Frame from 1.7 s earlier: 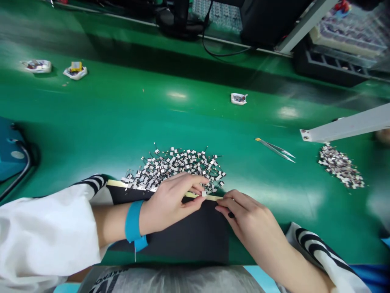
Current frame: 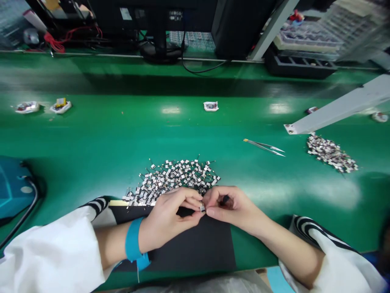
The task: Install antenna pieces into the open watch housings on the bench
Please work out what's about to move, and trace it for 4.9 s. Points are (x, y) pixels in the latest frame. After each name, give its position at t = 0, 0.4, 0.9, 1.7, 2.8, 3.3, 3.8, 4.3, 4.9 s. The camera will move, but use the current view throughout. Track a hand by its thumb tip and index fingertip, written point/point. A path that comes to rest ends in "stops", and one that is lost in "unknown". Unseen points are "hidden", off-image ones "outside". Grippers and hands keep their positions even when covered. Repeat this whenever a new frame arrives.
small silver antenna piece: (202, 208) (203, 206) (232, 166) hidden hidden hidden hidden hidden hidden
small silver antenna piece: hidden hidden hidden hidden hidden (196, 192) (199, 199) (200, 204) (213, 193)
left hand: (200, 213)/(201, 201) (200, 208)/(205, 209) (183, 179)/(188, 174) (194, 207)/(207, 202) (193, 197)/(201, 192) (193, 195)/(199, 188) (196, 203)/(203, 194) (198, 205)/(207, 194) (195, 200)/(198, 201)
right hand: (206, 212)/(213, 212) (205, 207)/(207, 208) (236, 166)/(233, 167) (303, 150)/(306, 154) (220, 210)/(215, 207) (221, 216)/(218, 214) (209, 200)/(211, 205) (202, 206)/(204, 209) (214, 191)/(217, 194)

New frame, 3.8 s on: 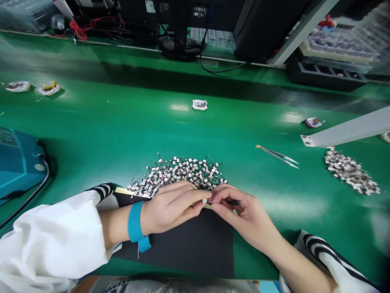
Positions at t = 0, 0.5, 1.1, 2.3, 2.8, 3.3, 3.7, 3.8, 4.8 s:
small silver antenna piece: (205, 200) (205, 206) (219, 195) hidden hidden hidden hidden hidden hidden
left hand: (201, 204)/(210, 196) (203, 206)/(214, 197) (201, 201)/(204, 202) (203, 201)/(213, 182) (205, 200)/(215, 200) (203, 203)/(212, 200) (202, 203)/(211, 203) (202, 203)/(213, 200) (202, 203)/(211, 197)
right hand: (215, 203)/(216, 208) (207, 207)/(209, 211) (221, 194)/(223, 198) (220, 205)/(212, 202) (223, 210)/(222, 205) (225, 214)/(221, 218) (226, 211)/(224, 215) (221, 201)/(222, 206) (206, 201)/(220, 210)

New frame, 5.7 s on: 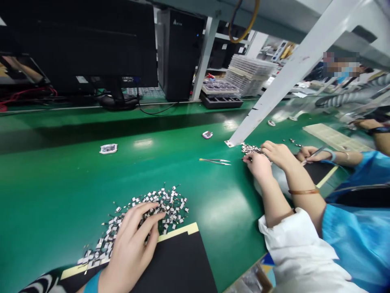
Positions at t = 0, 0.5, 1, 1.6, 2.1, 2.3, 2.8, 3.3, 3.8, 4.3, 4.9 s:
small silver antenna piece: hidden hidden hidden hidden (162, 223) (163, 224) (164, 227) (165, 230) (209, 160) hidden hidden
left hand: (156, 222)/(164, 215) (158, 231)/(163, 225) (163, 238)/(169, 227) (161, 227)/(168, 221) (161, 226)/(163, 219) (161, 227)/(161, 223) (162, 231)/(164, 225) (163, 237)/(165, 229) (158, 230)/(163, 226) (158, 222)/(161, 208) (167, 235)/(170, 223)
right hand: (249, 151)/(248, 149) (202, 178)/(202, 174) (169, 225)/(170, 222) (190, 229)/(194, 239) (183, 221)/(186, 226) (168, 227)/(171, 230) (167, 228)/(169, 232) (165, 233)/(175, 234) (210, 162)/(210, 160) (246, 149)/(249, 147) (177, 227)/(167, 229)

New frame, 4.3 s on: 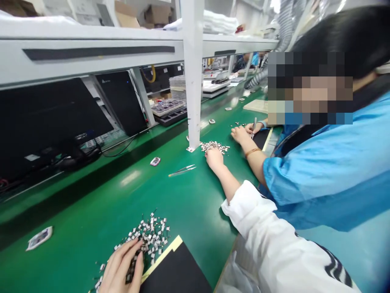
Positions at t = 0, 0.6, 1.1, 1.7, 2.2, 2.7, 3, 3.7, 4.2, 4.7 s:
small silver antenna piece: hidden hidden hidden hidden hidden (136, 251) (131, 251) (127, 253) stops
left hand: (141, 258)/(141, 243) (151, 266)/(150, 253) (147, 260)/(150, 254) (146, 265)/(147, 258) (145, 264)/(152, 253) (136, 254)/(140, 252) (130, 255)/(133, 253) (130, 256)/(116, 243) (131, 256)/(114, 241) (131, 262)/(117, 245)
right hand: (203, 151)/(205, 148) (153, 254)/(146, 261) (176, 252)/(179, 254) (179, 249)/(178, 254) (172, 247)/(172, 254) (141, 248)/(137, 253) (136, 248)/(136, 251) (132, 251)/(134, 253) (134, 252)/(135, 255) (136, 256)/(145, 251)

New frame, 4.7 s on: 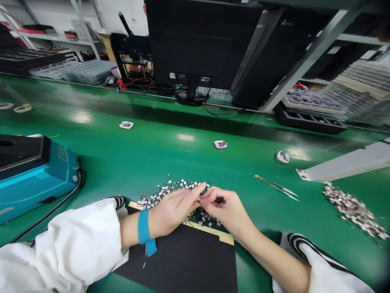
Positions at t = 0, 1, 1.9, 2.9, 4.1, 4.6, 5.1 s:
left hand: (198, 204)/(208, 186) (194, 196)/(203, 182) (207, 223)/(221, 221) (206, 224)/(218, 226) (208, 207)/(210, 200) (204, 208)/(212, 205) (204, 204)/(211, 197)
right hand: (201, 203)/(208, 209) (222, 174)/(219, 172) (225, 244)/(219, 238) (329, 197)/(330, 200) (213, 212)/(209, 203) (218, 214)/(211, 203) (215, 206)/(215, 201)

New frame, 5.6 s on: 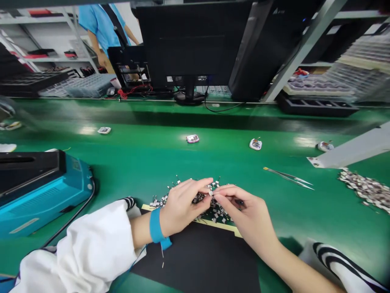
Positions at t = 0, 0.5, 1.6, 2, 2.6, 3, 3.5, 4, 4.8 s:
purple-rimmed open watch housing: (193, 139) (193, 139) (193, 139) (176, 135) (160, 150) (159, 146) (156, 142) (158, 136) (172, 149)
small silver antenna piece: (211, 193) (211, 194) (168, 153) (166, 145) hidden hidden hidden hidden hidden
left hand: (208, 195)/(215, 181) (209, 199)/(216, 186) (169, 157)/(171, 155) (166, 148)/(169, 145) (173, 167)/(180, 167) (175, 168)/(181, 169) (176, 167)/(181, 169) (174, 164)/(179, 163) (170, 161)/(170, 161)
right hand: (217, 196)/(214, 198) (217, 198)/(213, 201) (210, 165)/(205, 160) (182, 148)/(183, 142) (181, 165)/(180, 166) (185, 166)/(181, 164) unknown

